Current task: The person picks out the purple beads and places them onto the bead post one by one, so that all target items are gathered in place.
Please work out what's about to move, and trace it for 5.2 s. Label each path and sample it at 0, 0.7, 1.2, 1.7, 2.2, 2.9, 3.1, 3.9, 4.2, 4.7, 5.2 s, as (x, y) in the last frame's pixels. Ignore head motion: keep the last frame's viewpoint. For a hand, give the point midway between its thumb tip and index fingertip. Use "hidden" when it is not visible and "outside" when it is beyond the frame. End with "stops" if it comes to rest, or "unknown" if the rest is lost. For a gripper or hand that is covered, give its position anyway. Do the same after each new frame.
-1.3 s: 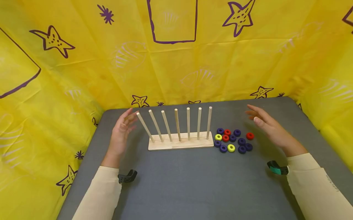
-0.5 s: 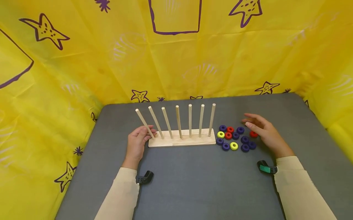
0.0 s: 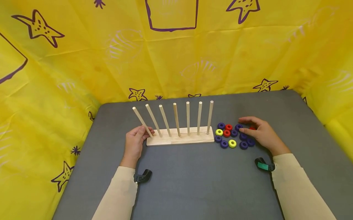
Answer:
purple ring bead: (239, 127) (238, 127) (239, 127) (239, 126) (239, 122) (235, 122) (234, 122) (223, 123) (218, 120) (206, 112) (198, 107)
right hand: (239, 125) (236, 127) (236, 127) (236, 126) (237, 123) (232, 123) (231, 123) (222, 125) (217, 123) (207, 113) (200, 106)

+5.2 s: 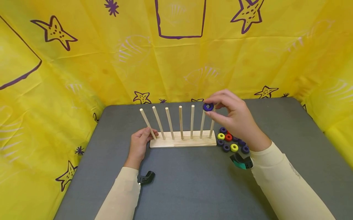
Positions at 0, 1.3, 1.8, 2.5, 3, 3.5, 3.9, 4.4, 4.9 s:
purple ring bead: (208, 107) (206, 106) (205, 108) (201, 136) stops
right hand: (205, 109) (202, 108) (201, 110) (201, 111) (203, 110) (209, 109) (213, 110) (226, 107) (231, 112)

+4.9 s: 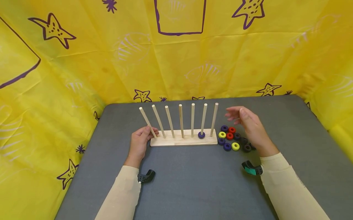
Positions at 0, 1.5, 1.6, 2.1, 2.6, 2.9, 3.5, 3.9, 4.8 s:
right hand: (233, 110) (223, 126) (223, 127) (222, 128) (222, 128) (222, 127) (222, 124) stops

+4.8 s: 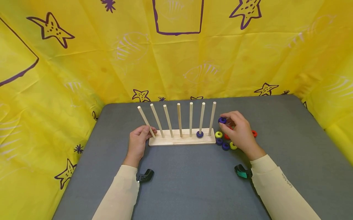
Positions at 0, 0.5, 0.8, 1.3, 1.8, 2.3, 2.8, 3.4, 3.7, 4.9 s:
purple ring bead: (222, 120) (223, 119) (223, 119) (222, 117) (221, 114) (218, 111) (213, 109) (206, 105) (204, 104) (203, 104)
right hand: (220, 122) (219, 120) (220, 120) (220, 119) (218, 115) (214, 112) (210, 110) (203, 106) (201, 105) (200, 105)

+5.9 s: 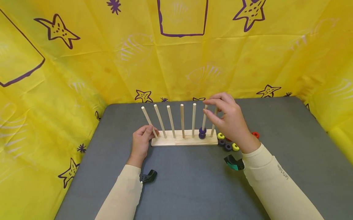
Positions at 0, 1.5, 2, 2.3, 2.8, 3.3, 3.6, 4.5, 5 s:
right hand: (203, 108) (213, 106) (223, 105) (229, 106) (237, 112) (241, 116) (245, 118) (251, 123) (242, 131)

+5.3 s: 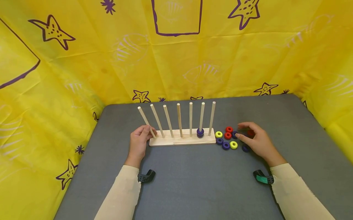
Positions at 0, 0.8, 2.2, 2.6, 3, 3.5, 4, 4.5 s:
purple ring bead: (234, 134) (236, 134) (240, 129) (243, 127) (241, 127) (238, 128) (235, 127) (233, 127)
right hand: (237, 131) (235, 135) (239, 130) (240, 128) (238, 128) (235, 128) (233, 129) (230, 128)

